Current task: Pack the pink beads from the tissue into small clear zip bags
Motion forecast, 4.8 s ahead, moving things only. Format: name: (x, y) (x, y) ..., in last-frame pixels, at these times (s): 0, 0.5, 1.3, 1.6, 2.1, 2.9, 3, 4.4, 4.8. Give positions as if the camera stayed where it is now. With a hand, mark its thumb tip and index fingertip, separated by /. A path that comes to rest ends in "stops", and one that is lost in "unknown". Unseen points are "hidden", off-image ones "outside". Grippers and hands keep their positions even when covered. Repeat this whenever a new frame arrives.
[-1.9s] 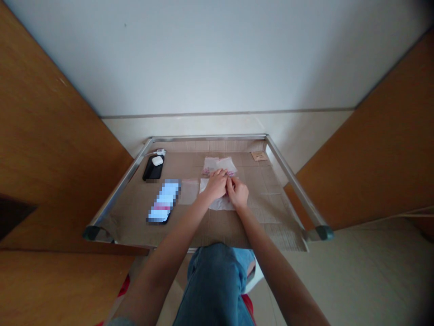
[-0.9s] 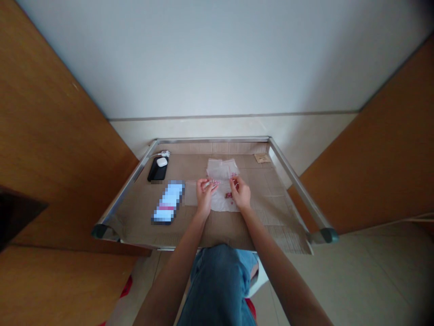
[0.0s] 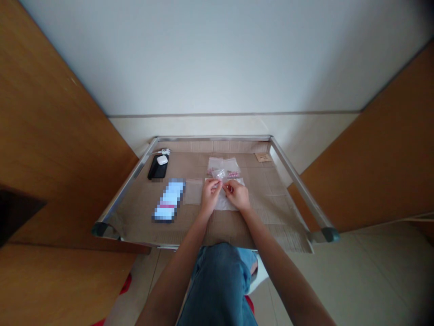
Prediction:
left hand: (222, 183)/(222, 182) (222, 184)/(223, 184) (220, 185)/(221, 187) (221, 184)/(221, 185) (218, 181)/(216, 178) (212, 178)/(213, 175) (214, 179)/(215, 176) (204, 203)/(195, 187) (204, 211)/(197, 198)
right hand: (224, 185)/(225, 187) (224, 186)/(225, 187) (234, 183)/(234, 186) (231, 184)/(230, 183) (230, 179)/(229, 181) (231, 177)/(227, 179) (231, 177)/(226, 179) (226, 186)/(229, 191) (226, 186)/(229, 189)

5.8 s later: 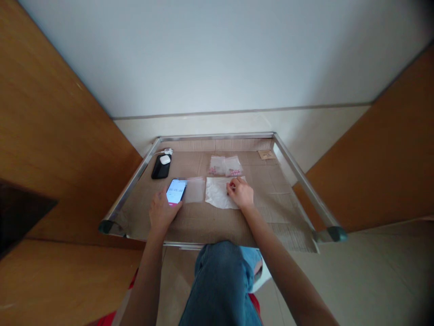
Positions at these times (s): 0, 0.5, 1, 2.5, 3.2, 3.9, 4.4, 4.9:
small clear zip bag with pink beads: (233, 166) (233, 166) (233, 166) (233, 166) (233, 165) (226, 174) (224, 180) (226, 183)
left hand: (180, 200)/(167, 187) (187, 191)/(173, 181) (208, 187)/(204, 176) (235, 172)/(234, 172) (240, 167)/(240, 172) (214, 169)/(213, 172) (215, 174)/(213, 173) (230, 180)/(229, 181)
right hand: (229, 184)/(231, 187) (230, 184)/(232, 187) (230, 183)/(232, 186) (231, 184)/(232, 185) (235, 183)/(236, 186) (239, 177)/(235, 177) (235, 179)/(233, 183) (232, 182)/(228, 183)

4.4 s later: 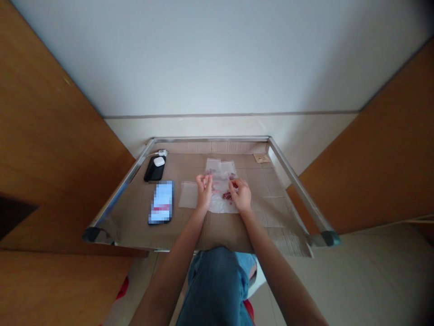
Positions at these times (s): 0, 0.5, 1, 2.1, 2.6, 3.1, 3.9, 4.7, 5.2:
small clear zip bag with pink beads: (220, 183) (222, 187) (222, 187) (223, 185) (224, 185) (224, 181) (225, 178) (235, 172) (236, 173)
left hand: (211, 177)/(209, 177) (226, 183)/(225, 184) (225, 183)/(224, 184) (224, 183)/(223, 185) (221, 183)/(224, 184) (219, 180)/(220, 183) (217, 180)/(211, 173) (215, 178)/(216, 179) (215, 178)/(218, 181)
right hand: (231, 182)/(229, 186) (228, 186)/(224, 187) (226, 186)/(224, 187) (225, 187)/(223, 186) (227, 185)/(227, 187) (232, 183)/(232, 184) (228, 183)/(228, 183) (243, 174)/(237, 177) (245, 174)/(237, 177)

